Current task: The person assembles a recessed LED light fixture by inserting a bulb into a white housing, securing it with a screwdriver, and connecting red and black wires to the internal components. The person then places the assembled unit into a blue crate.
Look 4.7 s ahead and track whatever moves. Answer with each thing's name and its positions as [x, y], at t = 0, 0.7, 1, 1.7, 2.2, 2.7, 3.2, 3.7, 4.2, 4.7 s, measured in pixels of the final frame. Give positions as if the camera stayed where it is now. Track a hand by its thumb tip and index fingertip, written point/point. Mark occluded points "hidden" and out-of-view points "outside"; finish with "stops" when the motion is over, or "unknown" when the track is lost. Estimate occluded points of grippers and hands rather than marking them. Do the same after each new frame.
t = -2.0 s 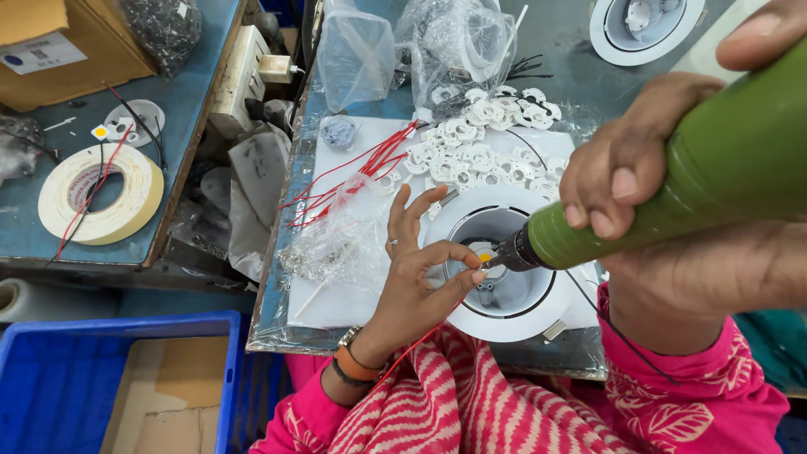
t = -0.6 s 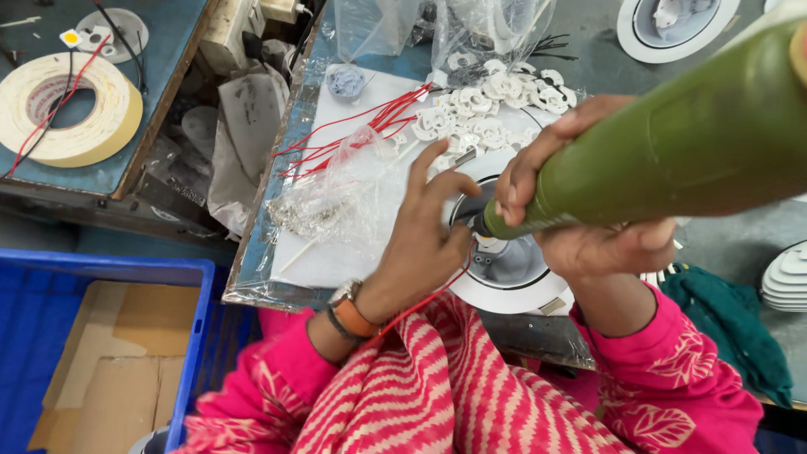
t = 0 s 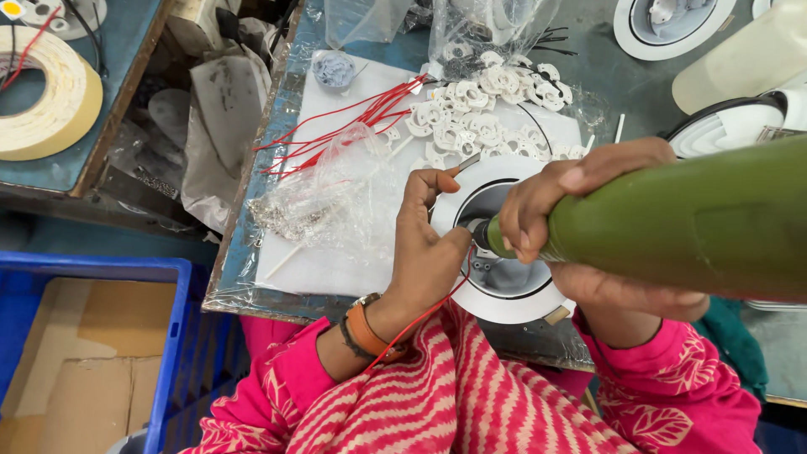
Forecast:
green electric screwdriver: [662, 221] [749, 121] [754, 68] hidden hidden hidden hidden hidden hidden hidden
white recessed light housing: [504, 240] [504, 246] [501, 246] [508, 261] [517, 276] [518, 282] [513, 275] stops
red and black lead wires: [435, 306] [435, 306] [435, 306] [502, 263] [554, 297] [556, 324] [516, 274] [502, 285] [501, 289] [508, 298]
left hand: [460, 233]/[453, 191] [456, 246]/[453, 200] [468, 226]/[449, 144] [473, 261]/[452, 213] [479, 283]/[461, 240] [476, 290]/[457, 257] [467, 273]/[456, 241] [473, 278]/[462, 240] [477, 273]/[464, 237] [488, 278]/[464, 238]
right hand: [713, 302]/[583, 178] outside/[748, 68] [731, 147]/[716, 128] [554, 279]/[534, 247] [623, 331]/[612, 308] [632, 393]/[628, 380] [532, 300]/[522, 283] [525, 309]/[508, 290] [504, 301]/[495, 281] [507, 303]/[500, 284]

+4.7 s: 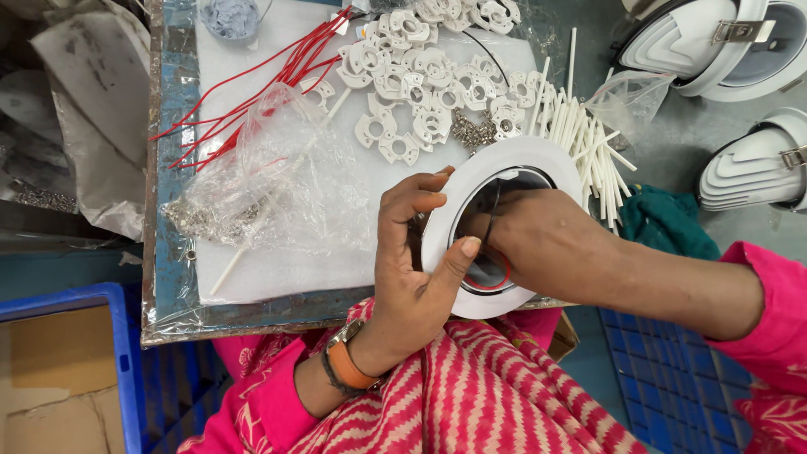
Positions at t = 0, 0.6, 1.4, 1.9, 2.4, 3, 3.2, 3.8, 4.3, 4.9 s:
white recessed light housing: [501, 227] [499, 231] [498, 234] [497, 231] [502, 233] [492, 230] [490, 228] [488, 226] [480, 220] [482, 220]
red and black lead wires: [502, 262] [489, 298] [496, 277] [494, 274] [498, 277] [474, 264] [469, 262] [457, 257] [448, 256] [452, 251]
left hand: [473, 241]/[440, 202] [475, 251]/[440, 216] [467, 245]/[438, 219] [467, 240]/[439, 209] [472, 241]/[445, 207] [459, 231]/[431, 192] [454, 229]/[426, 191] [451, 223]/[423, 186] [436, 209]/[409, 174] [442, 211]/[417, 177]
right hand: [491, 256]/[481, 238] [506, 267]/[502, 255] [494, 267]/[487, 254] [486, 255]/[481, 249] [485, 261]/[487, 255] [485, 250]/[478, 245] [484, 247]/[475, 243] [470, 248]/[477, 243] [465, 246]/[465, 247] [468, 242]/[463, 231]

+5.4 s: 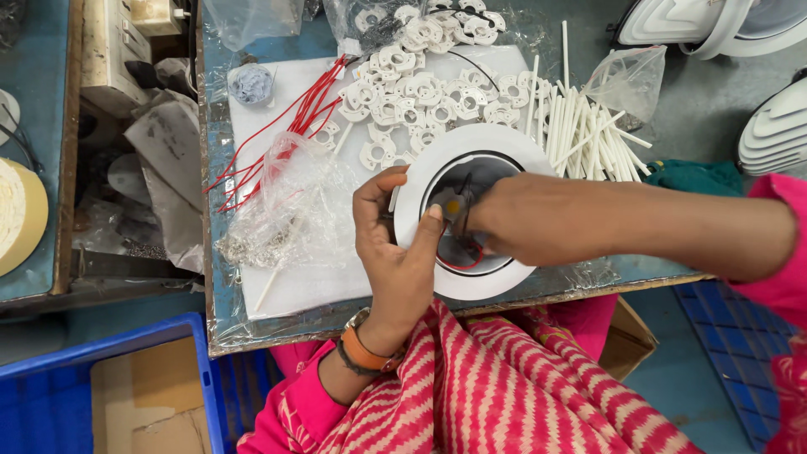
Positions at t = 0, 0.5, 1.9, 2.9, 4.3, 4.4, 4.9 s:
white recessed light housing: [474, 211] [468, 199] [480, 209] [468, 177] [439, 193] [448, 198] [444, 181]
red and black lead wires: [472, 259] [447, 242] [474, 256] [519, 284] [449, 230] [453, 234] [472, 270]
left hand: [436, 211]/[404, 179] [412, 213]/[374, 157] [428, 229]/[399, 182] [408, 187]/[373, 131] [397, 203]/[365, 158] [403, 204]/[374, 161] [396, 181]/[369, 126]
right hand: [497, 248]/[480, 238] [494, 274]/[483, 269] [478, 305]/[478, 297] [517, 241]/[500, 245] [476, 259]/[474, 236] [466, 262]/[463, 238] [434, 273]/[437, 236]

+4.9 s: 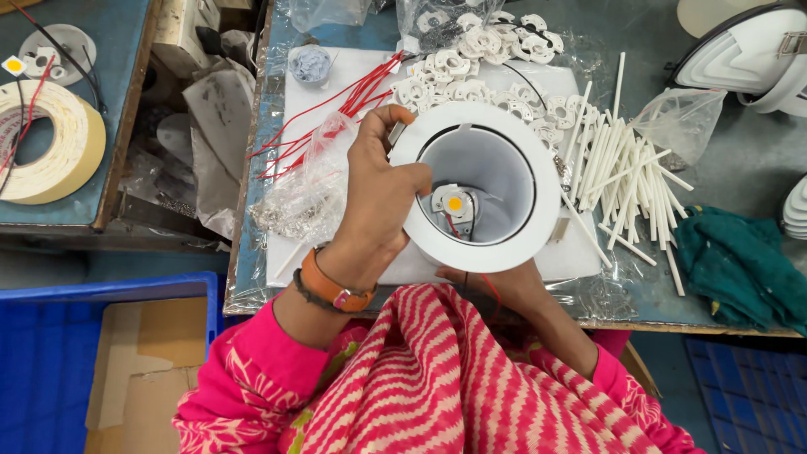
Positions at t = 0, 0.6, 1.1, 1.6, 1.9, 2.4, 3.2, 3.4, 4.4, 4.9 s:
white recessed light housing: [474, 187] [456, 183] stops
red and black lead wires: [483, 282] [494, 281] [484, 289] [488, 334] [481, 326] [488, 319] [506, 297] [536, 299] [547, 300] [542, 303]
white insulating sleeve tube: hidden hidden hidden hidden hidden hidden [643, 265] [647, 322] [620, 335] [614, 325]
left hand: [427, 180]/[410, 123] [393, 208]/[357, 162] [465, 287]/[471, 282] [479, 310]/[479, 290] [472, 313]/[475, 297] [474, 307]/[477, 308] [510, 304]/[518, 301] [515, 299]/[524, 295] [518, 292]/[525, 291] [524, 299]/[530, 296]
right hand: [445, 278]/[455, 243] [522, 256]/[510, 257] [501, 288]/[496, 282] [492, 329]/[487, 323] [500, 346]/[497, 346] [613, 318]/[610, 311] [651, 276]/[638, 254] [653, 336]/[652, 314] [616, 345]/[618, 327] [615, 337]/[617, 317]

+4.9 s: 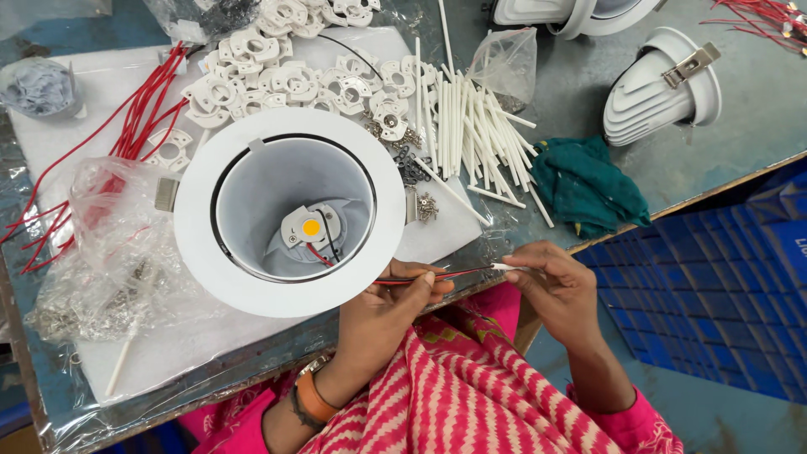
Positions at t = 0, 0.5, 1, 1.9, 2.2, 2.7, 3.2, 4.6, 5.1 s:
red and black lead wires: [441, 274] [446, 274] [447, 270] [449, 273] [449, 273] [452, 272] [386, 268] [334, 240] [332, 237]
white insulating sleeve tube: [507, 267] [509, 263] [511, 261] [508, 261] [507, 257] [500, 257] [417, 273] hidden hidden
left hand: [424, 278]/[429, 273] [425, 277]/[430, 274] [428, 279]/[429, 272] [428, 277]/[426, 272] [429, 278]/[428, 274] [435, 276]/[439, 271] [410, 332]/[408, 312] [366, 286]/[315, 265] [361, 292]/[313, 264]
right hand: [511, 278]/[508, 260] [522, 268]/[521, 252] [522, 267]/[520, 249] [519, 266]/[516, 248] [521, 261]/[518, 246] [513, 257]/[508, 244] [425, 280]/[425, 268] [378, 268]/[387, 258] [377, 257]/[371, 251]

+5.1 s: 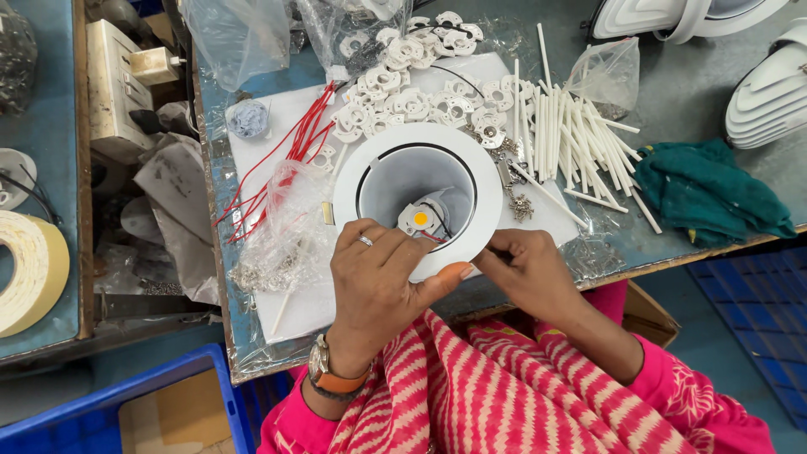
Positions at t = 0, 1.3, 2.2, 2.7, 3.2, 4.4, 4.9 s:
white recessed light housing: [417, 201] [420, 208] [455, 220] [452, 214] [462, 213] [464, 211] [458, 202]
red and black lead wires: [439, 235] [443, 238] [488, 245] [485, 240] [494, 233] hidden hidden
left hand: [469, 273]/[430, 246] [431, 286]/[421, 256] [455, 295]/[453, 279] [469, 292]/[455, 271] [474, 299]/[459, 283] [502, 230]/[489, 232] [489, 212]/[479, 213]
right hand: [478, 254]/[472, 249] [477, 266]/[476, 256] [526, 272]/[527, 263] [525, 273]/[523, 262] [530, 262]/[517, 246] [528, 253]/[519, 249] [530, 258]/[528, 264]

